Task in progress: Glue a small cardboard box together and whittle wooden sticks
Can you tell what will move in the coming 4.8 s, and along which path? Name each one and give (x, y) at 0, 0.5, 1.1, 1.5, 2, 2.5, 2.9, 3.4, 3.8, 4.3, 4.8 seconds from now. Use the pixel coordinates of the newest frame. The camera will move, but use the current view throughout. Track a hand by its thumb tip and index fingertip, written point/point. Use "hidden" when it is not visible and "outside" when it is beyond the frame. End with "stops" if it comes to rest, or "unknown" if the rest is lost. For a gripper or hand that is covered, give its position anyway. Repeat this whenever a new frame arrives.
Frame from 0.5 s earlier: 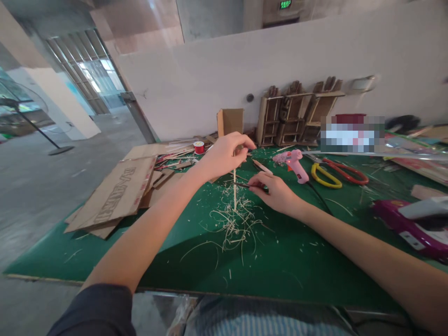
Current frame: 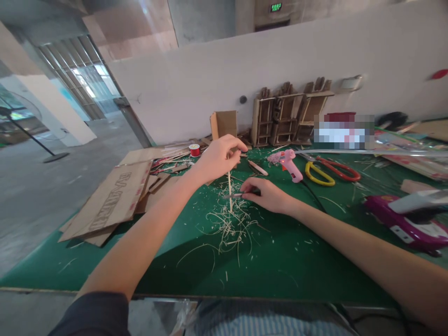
thin wooden stick: (230, 187) (230, 187) (230, 187) (229, 186) (229, 187) (228, 188) (229, 187) (230, 184) (229, 180) (226, 173) (227, 173)
black-handled knife: (242, 194) (244, 184) (245, 184) (245, 183) (242, 205) (246, 195) (246, 187) (246, 187) (246, 187) (243, 194) (243, 199)
left hand: (239, 153)/(246, 154) (238, 151)/(245, 153) (238, 152)/(245, 154) (238, 151)/(245, 154) (237, 152)/(246, 155) (238, 153)/(246, 155) (240, 154)/(247, 156) (240, 150)/(246, 121) (233, 131)/(246, 135) (233, 125)/(242, 136) (244, 138)/(245, 149)
right hand: (244, 195)/(243, 193) (245, 186)/(249, 183) (246, 187)/(247, 182) (247, 182)/(244, 174) (245, 202)/(237, 197) (249, 197)/(239, 184) (248, 189)/(244, 183) (248, 188)/(243, 186) (247, 189)/(243, 188) (244, 195)/(239, 191) (247, 201)/(240, 195)

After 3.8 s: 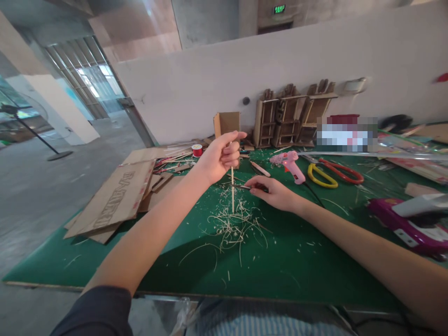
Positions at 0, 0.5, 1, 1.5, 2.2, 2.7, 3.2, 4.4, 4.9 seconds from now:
thin wooden stick: (232, 180) (230, 173) (231, 173) (228, 171) (226, 172) (226, 172) (226, 172) (225, 170) (223, 169)
black-handled knife: (249, 188) (246, 194) (245, 199) (243, 187) (245, 191) (243, 192) (240, 183) (235, 193) (238, 200)
left hand: (237, 132)/(249, 136) (238, 126)/(246, 137) (248, 139)/(250, 150) (239, 134)/(241, 144) (237, 132)/(237, 142) (237, 132)/(239, 141) (237, 132)/(239, 142) (236, 129)/(238, 135) (229, 129)/(231, 134)
right hand: (250, 190)/(245, 188) (247, 196)/(242, 191) (249, 201)/(242, 195) (250, 190)/(243, 182) (248, 193)/(242, 173) (248, 194)/(242, 187) (255, 190)/(239, 182) (257, 196)/(236, 193) (255, 200)/(237, 198)

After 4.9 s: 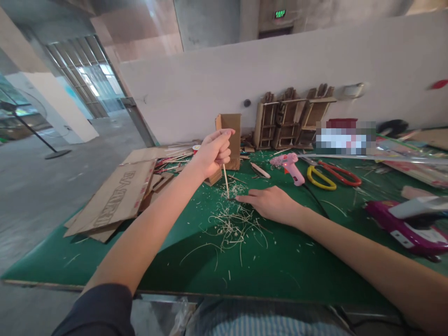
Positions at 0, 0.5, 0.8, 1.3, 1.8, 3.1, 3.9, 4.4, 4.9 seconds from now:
thin wooden stick: (225, 170) (226, 170) (224, 169) (222, 167) hidden (230, 181) stops
thin wooden stick: hidden hidden hidden hidden hidden hidden hidden (178, 91) (231, 142)
black-handled knife: (239, 201) (240, 178) (240, 193) (240, 196) (335, 107) (268, 188) (266, 188) (268, 186) (273, 181)
left hand: (232, 131)/(234, 135) (229, 134)/(234, 134) (225, 134)/(230, 133) (220, 133)/(226, 129) (257, 171)/(259, 173) unknown
right hand: (256, 201)/(238, 198) (260, 181)/(240, 175) (255, 193)/(239, 189) (255, 196)/(239, 194) (331, 123)/(327, 105) (271, 190)/(262, 184) (270, 192)/(261, 184) (271, 191)/(262, 183) (273, 187)/(266, 176)

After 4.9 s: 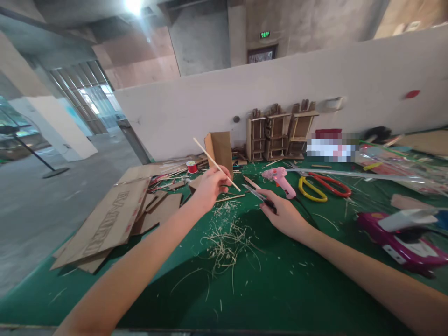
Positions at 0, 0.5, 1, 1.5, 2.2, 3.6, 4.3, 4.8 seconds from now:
thin wooden stick: (216, 164) (214, 151) (220, 180) (225, 178) (225, 180) (227, 192) stops
black-handled knife: (262, 198) (262, 196) (259, 201) (245, 205) (243, 206) (237, 199) (240, 223) (238, 200)
left hand: (228, 178)/(227, 174) (227, 157)/(226, 155) (222, 133)/(227, 149) (228, 124)/(236, 141) (233, 128)/(231, 151) (240, 139)/(228, 153) (247, 140)/(232, 156) (240, 139)/(229, 154)
right hand: (262, 204)/(255, 192) (261, 206)/(257, 192) (261, 209)/(256, 192) (257, 220)/(239, 201) (245, 208)/(233, 189) (240, 204)/(239, 191) (242, 220)/(236, 206) (243, 205)/(240, 189)

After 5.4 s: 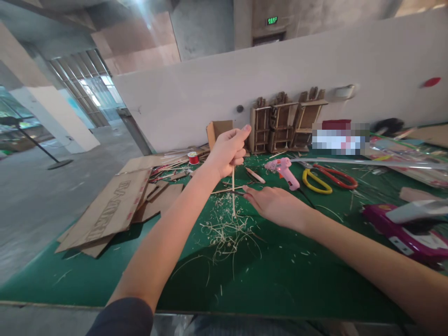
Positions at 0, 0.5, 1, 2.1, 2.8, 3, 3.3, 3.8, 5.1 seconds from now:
black-handled knife: (243, 194) (241, 194) (239, 196) (246, 181) (244, 182) (245, 184) (245, 186) (244, 185) (243, 192)
left hand: (252, 124)/(235, 139) (240, 124)/(230, 140) (233, 124)/(228, 140) (244, 143)/(236, 142) (236, 145)/(235, 144) (238, 145)/(238, 144) (242, 146)/(242, 145) (237, 147)/(239, 146) (241, 148)/(238, 148)
right hand: (247, 200)/(245, 190) (246, 203)/(242, 190) (245, 201)/(241, 187) (251, 185)/(248, 169) (247, 189)/(245, 174) (248, 188)/(247, 177) (249, 200)/(245, 194) (247, 195)/(244, 186) (248, 198)/(247, 191)

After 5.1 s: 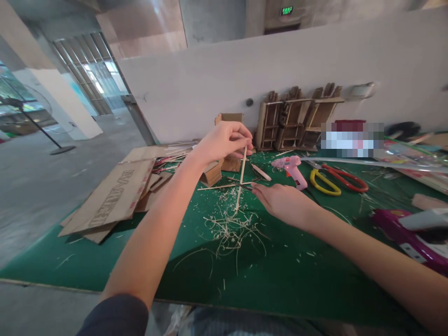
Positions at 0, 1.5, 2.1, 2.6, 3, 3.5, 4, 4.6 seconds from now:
thin wooden stick: (242, 177) (144, 156) stops
thin wooden stick: hidden hidden hidden hidden hidden (167, 141) (219, 172) (220, 181)
black-handled knife: (251, 189) (246, 208) (246, 207) (246, 207) (246, 206) (246, 207) (269, 158) (253, 174)
left hand: (254, 141)/(251, 142) (173, 156)/(173, 157) unknown
right hand: (256, 195)/(254, 187) (249, 209)/(243, 197) (248, 208)/(244, 197) (248, 209)/(244, 198) (249, 209)/(244, 198) (248, 210)/(244, 199) (255, 167)/(251, 161) (248, 179)/(253, 189)

